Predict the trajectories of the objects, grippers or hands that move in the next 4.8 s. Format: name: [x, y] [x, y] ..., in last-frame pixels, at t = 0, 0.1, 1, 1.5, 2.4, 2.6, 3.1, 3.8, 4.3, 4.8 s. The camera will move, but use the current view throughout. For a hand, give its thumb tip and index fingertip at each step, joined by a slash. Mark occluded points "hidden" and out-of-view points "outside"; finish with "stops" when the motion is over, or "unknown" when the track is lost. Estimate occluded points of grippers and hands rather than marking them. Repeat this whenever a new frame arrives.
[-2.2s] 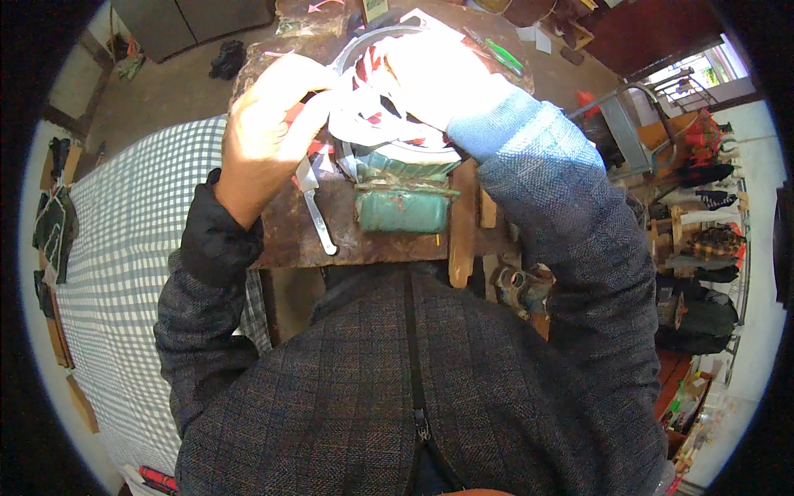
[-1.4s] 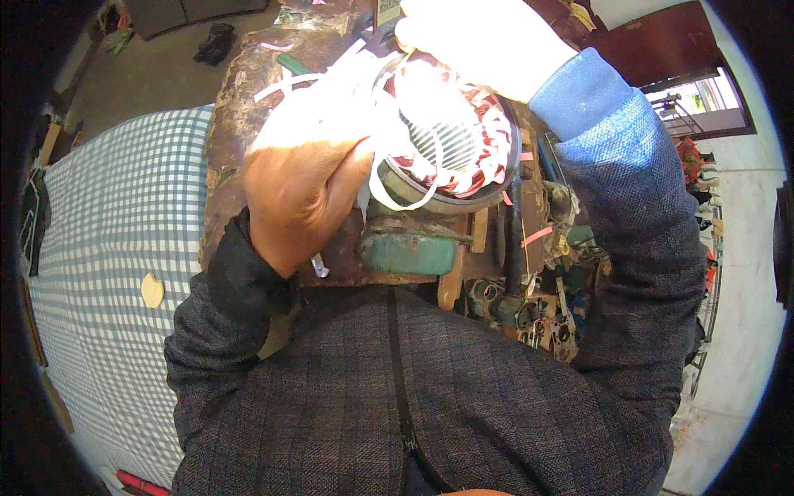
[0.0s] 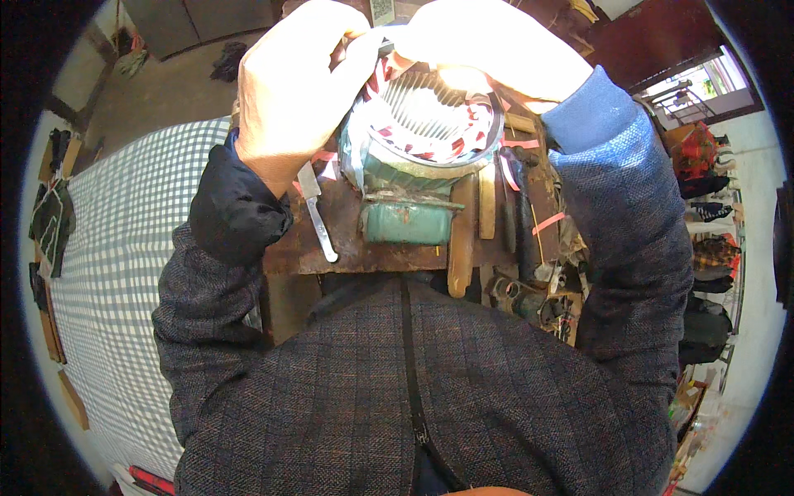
white binding tape: [382, 43] [388, 52] [385, 20] [391, 33] [364, 60] [358, 12] [505, 215] [307, 7] [368, 74] [362, 87]
left hand: [370, 48]/[367, 34] [367, 50]/[367, 37] [388, 32]/[373, 25] [381, 53]/[360, 51] [313, 4]/[321, 37] outside [552, 333]/[552, 323] [319, 37]/[339, 54] [321, 30]/[301, 65] [312, 62]/[315, 95]
right hand: [426, 72]/[397, 61] [448, 67]/[410, 56] [392, 12]/[398, 27] [408, 2]/[419, 37] [410, 75]/[402, 70] [430, 48]/[433, 49] [425, 116]/[399, 89] outside/[397, 6] [401, 7]/[408, 21] [390, 2]/[400, 13]

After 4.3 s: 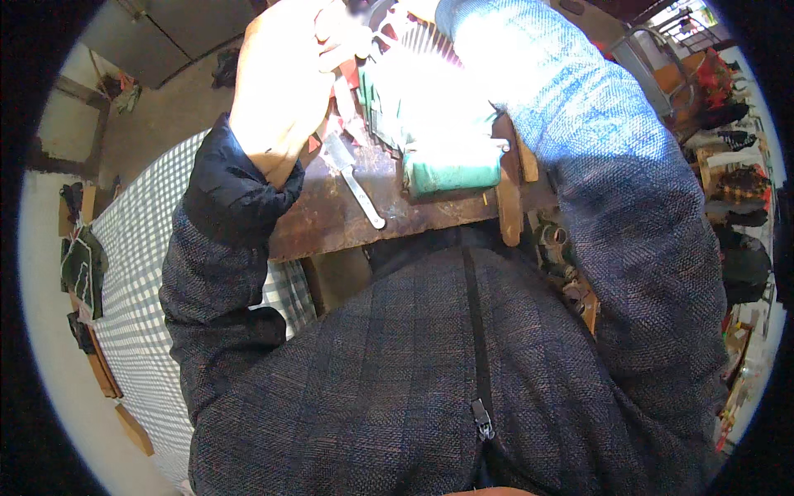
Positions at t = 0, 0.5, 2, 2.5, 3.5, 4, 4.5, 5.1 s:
teal electric motor stator with windings: [437, 99] [437, 99] [447, 55] [435, 87] stops
white binding tape: [378, 31] [379, 36] [541, 112] [561, 173] [499, 116] [462, 107] [448, 99] [444, 84]
thin bamboo stick: hidden hidden hidden [557, 273] [576, 320] [681, 159] [651, 161] [643, 117]
left hand: outside/[308, 29] [319, 20]/[332, 50] [567, 180]/[578, 136] [572, 228]/[601, 118] [503, 193]/[503, 191] [402, 140]/[423, 111] [425, 143]/[448, 125] [414, 134]/[410, 120]
right hand: outside outside [538, 100]/[504, 65] [556, 230]/[553, 218] [552, 231]/[563, 191] [552, 144]/[543, 118] [515, 164]/[500, 126] [502, 65]/[481, 28]

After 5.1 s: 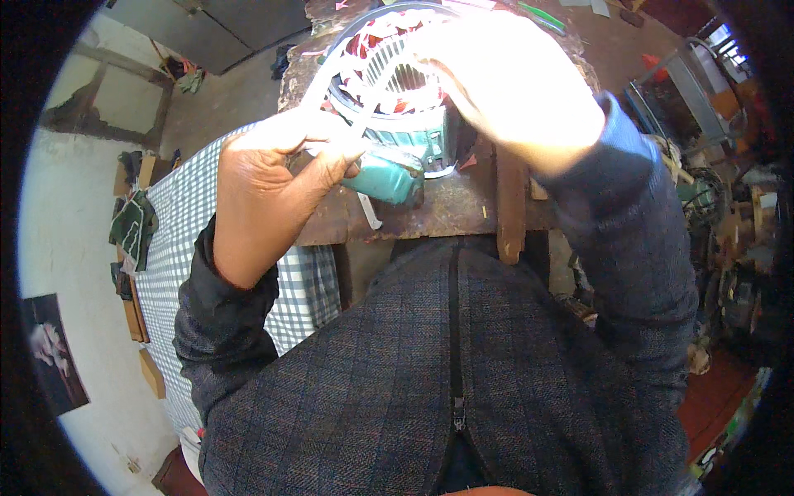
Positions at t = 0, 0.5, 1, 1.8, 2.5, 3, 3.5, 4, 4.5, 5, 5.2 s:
white binding tape: [372, 105] [349, 95] [377, 77] [355, 70] [375, 74] [357, 68] [375, 63] [364, 63] [371, 67] [347, 63] [351, 78]
thin bamboo stick: [624, 121] [607, 72] [629, 83] [402, 55] [386, 51] hidden hidden hidden [383, 54] stops
left hand: [345, 153]/[347, 140] [327, 143]/[332, 120] [369, 113]/[373, 93] [370, 104]/[371, 89] [375, 128]/[386, 99] [370, 132]/[386, 97] [385, 134]/[394, 98] [384, 140]/[400, 101] [381, 148]/[396, 104] [377, 142]/[386, 97] [342, 128]/[336, 85]
right hand: [442, 77]/[405, 45] [399, 63]/[375, 36] [400, 55]/[379, 36] [408, 46]/[392, 32] [422, 63]/[399, 35] unknown

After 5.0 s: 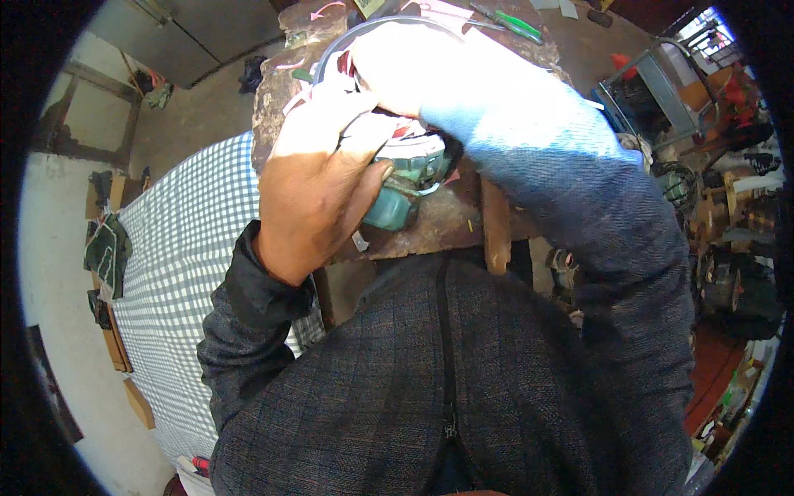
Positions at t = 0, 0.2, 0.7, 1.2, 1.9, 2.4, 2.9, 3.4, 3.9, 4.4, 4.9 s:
white binding tape: [341, 81] [347, 99] [345, 102] [339, 95] [324, 96] [329, 83] [325, 85] [343, 65] [320, 64] [336, 54] [339, 66]
thin bamboo stick: [374, 72] [371, 72] [382, 74] [381, 73] [348, 57] [321, 45] [337, 25] [353, 5] outside outside hidden
left hand: [372, 165]/[384, 119] [337, 152]/[333, 106] [314, 157]/[309, 118] [319, 161]/[307, 117] [309, 133]/[292, 97] [322, 104]/[323, 85] [315, 124]/[311, 101] [322, 71]/[321, 58] [296, 52]/[295, 54] [344, 51]/[342, 40] [324, 72]/[325, 58]
right hand: [369, 75]/[374, 59] [380, 70]/[383, 56] [419, 89]/[389, 64] [402, 84]/[378, 61] [387, 76]/[376, 59] [333, 32]/[327, 29] [359, 43]/[348, 38] [366, 45]/[359, 44] [396, 32]/[369, 30] [363, 51]/[353, 50] [367, 82]/[355, 56]

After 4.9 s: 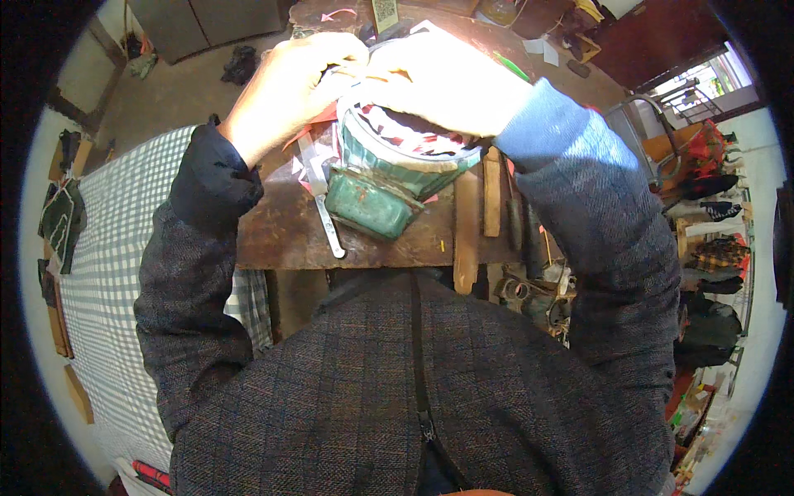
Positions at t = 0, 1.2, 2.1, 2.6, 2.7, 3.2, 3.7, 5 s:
white binding tape: [366, 72] [509, 62] [534, 174] [298, 4] [300, 42] [337, 48] [398, 31] [549, 40]
thin bamboo stick: hidden hidden [494, 51] outside [305, 33] hidden hidden [689, 197]
left hand: [354, 73]/[356, 60] outside/[563, 16] [470, 158]/[472, 117] [282, 37]/[296, 68] [289, 28]/[280, 68] outside/[308, 1] outside [446, 57]/[484, 39]
right hand: [387, 93]/[379, 66] [452, 54]/[420, 53] [505, 128]/[464, 99] [323, 20]/[338, 26] [329, 45]/[343, 52] [344, 35]/[349, 42] [531, 39]/[528, 27] [602, 105]/[586, 50]

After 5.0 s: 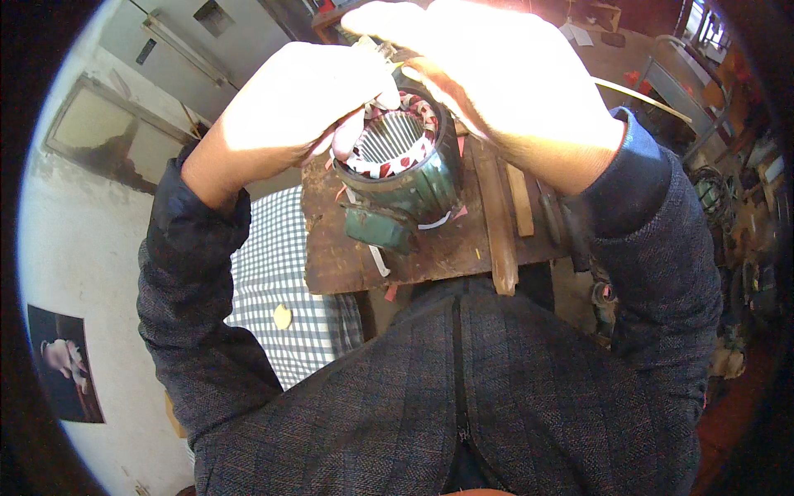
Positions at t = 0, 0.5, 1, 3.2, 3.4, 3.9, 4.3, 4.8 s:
white binding tape: [382, 60] [356, 83] [342, 151] [351, 151] stops
thin bamboo stick: [627, 93] [615, 103] [496, 91] [371, 135] [374, 133] [379, 127] [379, 133] [369, 127]
left hand: [343, 113]/[366, 83] [325, 97]/[328, 114] [312, 182]/[315, 173] [321, 169]/[320, 145] [330, 155]/[331, 132] [337, 151]/[342, 141] stops
right hand: [416, 81]/[390, 51] [406, 90]/[408, 83] [378, 131]/[378, 127] [382, 137]/[374, 126] [369, 133]/[375, 124] [389, 129]/[395, 118] [379, 130]/[391, 120] [382, 141]/[362, 128]

